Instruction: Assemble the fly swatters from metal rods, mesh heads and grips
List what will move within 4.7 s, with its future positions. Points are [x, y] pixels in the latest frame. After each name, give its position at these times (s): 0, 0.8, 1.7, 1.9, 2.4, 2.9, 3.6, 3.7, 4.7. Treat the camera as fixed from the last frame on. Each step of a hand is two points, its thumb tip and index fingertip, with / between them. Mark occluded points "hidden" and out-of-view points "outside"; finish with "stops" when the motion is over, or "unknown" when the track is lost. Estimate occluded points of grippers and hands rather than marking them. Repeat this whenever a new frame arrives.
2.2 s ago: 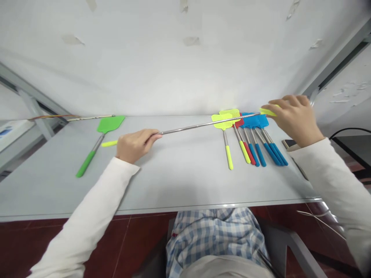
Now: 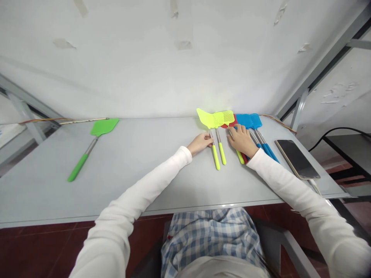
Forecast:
yellow telescopic fly swatter: [212, 137] [218, 138] stops
green telescopic fly swatter: [92, 144] [92, 144] [122, 138] [127, 137] [212, 137] [209, 134] [211, 126] [208, 128] [202, 129]
right hand: [228, 134]/[228, 129] [233, 135]/[233, 128] [219, 143]/[219, 142] [220, 144]/[213, 138] [224, 138]/[219, 134] [225, 133]/[227, 132] [246, 121]/[247, 123] [252, 117]/[253, 120] [244, 121]/[240, 123]

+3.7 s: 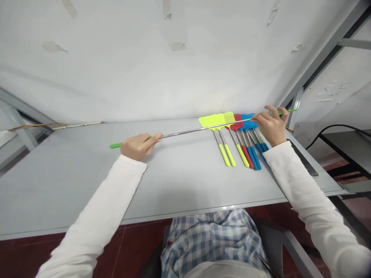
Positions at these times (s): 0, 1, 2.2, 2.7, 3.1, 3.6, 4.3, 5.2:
green telescopic fly swatter: [206, 128] [200, 130] [200, 134] [199, 139] [201, 140] [198, 126] [193, 123] [182, 125]
left hand: [161, 134]/[161, 134] [162, 137]/[157, 139] [181, 140]/[177, 140] [196, 143]/[189, 143] [198, 144]/[195, 140] [168, 133]/[166, 133] [130, 134]/[127, 135] [115, 134]/[111, 139]
right hand: [250, 117]/[251, 119] [242, 121]/[238, 122] [231, 128]/[230, 132] [212, 138]/[209, 137] [210, 139]/[209, 137] [233, 122]/[231, 121] [258, 110]/[255, 112] [269, 114]/[267, 116]

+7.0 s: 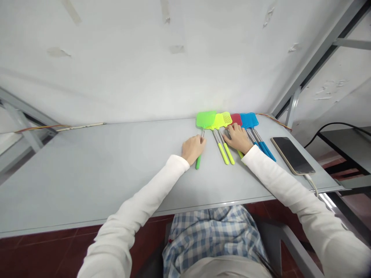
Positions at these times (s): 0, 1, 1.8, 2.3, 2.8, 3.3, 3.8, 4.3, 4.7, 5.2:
yellow telescopic fly swatter: [217, 140] [217, 140] [195, 142] [183, 143] [120, 151] [100, 152] stops
green telescopic fly swatter: [202, 138] [209, 141] [189, 143] [176, 144] [112, 151] [94, 152] stops
bunch of multicolored fly swatters: [242, 137] [239, 139] [209, 143] [196, 145] [134, 150] [116, 152] stops
blue mesh swatter head: hidden hidden hidden hidden hidden hidden [148, 126] [149, 126] [158, 126] [205, 135]
metal rod: hidden hidden hidden hidden hidden hidden hidden [137, 146] [142, 145] [181, 142]
blue grip: hidden hidden hidden hidden hidden hidden [131, 167] [131, 163] [132, 161] [157, 150]
blue mesh swatter head: hidden hidden hidden hidden hidden hidden hidden hidden [149, 125] [170, 125]
left hand: [202, 139]/[201, 145] [213, 139]/[210, 132] [225, 145]/[225, 137] [213, 151]/[215, 145] [150, 156]/[159, 148] [130, 157]/[142, 150] [182, 144]/[184, 139] [145, 137]/[146, 134] [150, 139]/[152, 136] [183, 144]/[186, 142]
right hand: [224, 135]/[226, 130] [248, 130]/[251, 131] [225, 133]/[222, 131] [235, 131]/[229, 131] [232, 134]/[228, 134] [230, 136]/[226, 135] [228, 136]/[224, 133] [228, 136]/[224, 133] [228, 136]/[224, 134] [225, 134]/[223, 134]

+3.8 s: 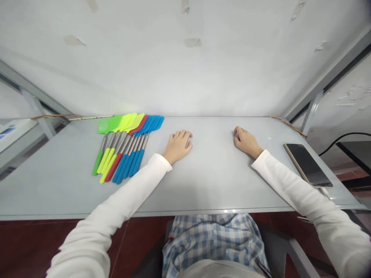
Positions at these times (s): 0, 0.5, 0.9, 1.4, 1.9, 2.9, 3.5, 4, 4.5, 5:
blue mesh swatter head: [158, 122] [158, 121] [167, 122] [215, 135] [241, 130] [244, 122] [251, 127] stops
metal rod: hidden [145, 141] [150, 140] [190, 140] [210, 140] [215, 136] [198, 120] [198, 131] [200, 125] [189, 140]
blue grip: [138, 161] [139, 158] [140, 156] [165, 147] [185, 151] hidden [207, 144] [216, 148] [215, 142] [254, 151]
blue mesh swatter head: hidden hidden [159, 121] [182, 123] stops
left hand: [190, 143]/[192, 138] [154, 132]/[154, 129] [159, 135]/[160, 132] [192, 143]/[194, 140] [209, 142]/[214, 138] [224, 132]/[218, 139] [197, 100]/[194, 114] [199, 118]/[192, 129] [202, 111]/[194, 121] [206, 123]/[198, 126]
right hand: [238, 138]/[233, 134] [238, 138]/[234, 135] [238, 138]/[234, 135] [236, 135]/[233, 135] [225, 142]/[215, 131] [237, 131]/[235, 133] [243, 131]/[243, 134] [226, 138]/[221, 140] [215, 142]/[219, 152] [251, 152]/[254, 155]

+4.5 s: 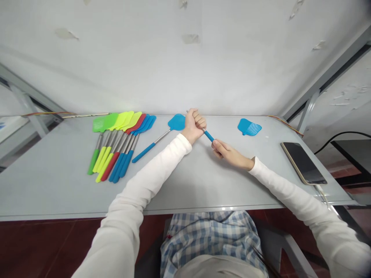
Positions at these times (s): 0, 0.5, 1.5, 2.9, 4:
metal rod: [198, 124] [187, 138] [174, 151] [157, 152] [157, 152]
blue grip: [213, 141] [251, 150] hidden [253, 146] [253, 146]
blue mesh swatter head: [177, 122] [177, 122] [177, 122] [232, 128] [247, 127]
metal rod: [162, 137] [162, 137] [162, 137] [206, 141] [195, 137]
blue grip: [144, 152] [144, 152] [144, 152] [184, 153] [197, 162]
left hand: [199, 110]/[191, 120] [204, 121]/[195, 124] [173, 141]/[173, 132] [213, 140]/[210, 140] [194, 127]/[194, 130]
right hand: [212, 140]/[216, 151] [248, 150]/[251, 154] [251, 134]/[253, 126] [224, 137]/[217, 132] [245, 124]/[241, 121]

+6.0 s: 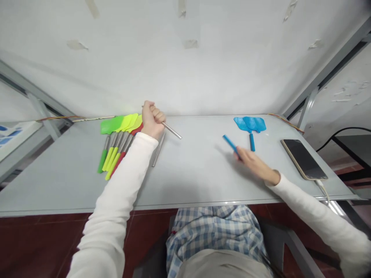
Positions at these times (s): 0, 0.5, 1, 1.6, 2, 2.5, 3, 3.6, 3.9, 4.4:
blue grip: [252, 142] [252, 142] [259, 143] [261, 145] stops
metal rod: [164, 124] [167, 143] [159, 147] [159, 150] stops
blue grip: [231, 145] [255, 144] [263, 142] [266, 146] stops
blue telescopic fly swatter: hidden [140, 142] [140, 142] [140, 142] [142, 142] [142, 142] [167, 129] [220, 134] stops
left hand: [161, 103]/[153, 114] [176, 141]/[172, 130] [161, 147]/[156, 139] [141, 144]/[132, 139] [143, 144]/[138, 140] [144, 143]/[140, 137] [171, 134]/[171, 127] [224, 120]/[226, 125] [226, 120]/[225, 128] [221, 119]/[223, 126]
right hand: [237, 144]/[239, 157] [254, 141]/[260, 140] [262, 146]/[262, 136] [255, 142]/[255, 136] [250, 141]/[250, 137] [251, 142]/[251, 137] [239, 139]/[236, 136] [222, 112]/[228, 118] [225, 107]/[227, 115] unknown

